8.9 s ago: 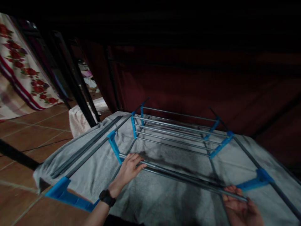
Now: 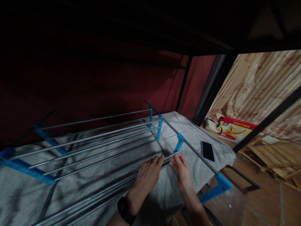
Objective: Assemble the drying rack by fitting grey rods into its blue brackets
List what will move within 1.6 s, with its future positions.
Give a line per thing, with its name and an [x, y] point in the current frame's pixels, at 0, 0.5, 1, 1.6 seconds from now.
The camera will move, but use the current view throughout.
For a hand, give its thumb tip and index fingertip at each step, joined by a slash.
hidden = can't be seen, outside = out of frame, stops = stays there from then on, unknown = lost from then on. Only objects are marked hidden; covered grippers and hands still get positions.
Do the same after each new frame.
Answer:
right hand: [176, 155]/[176, 156] [173, 151]/[173, 148] unknown

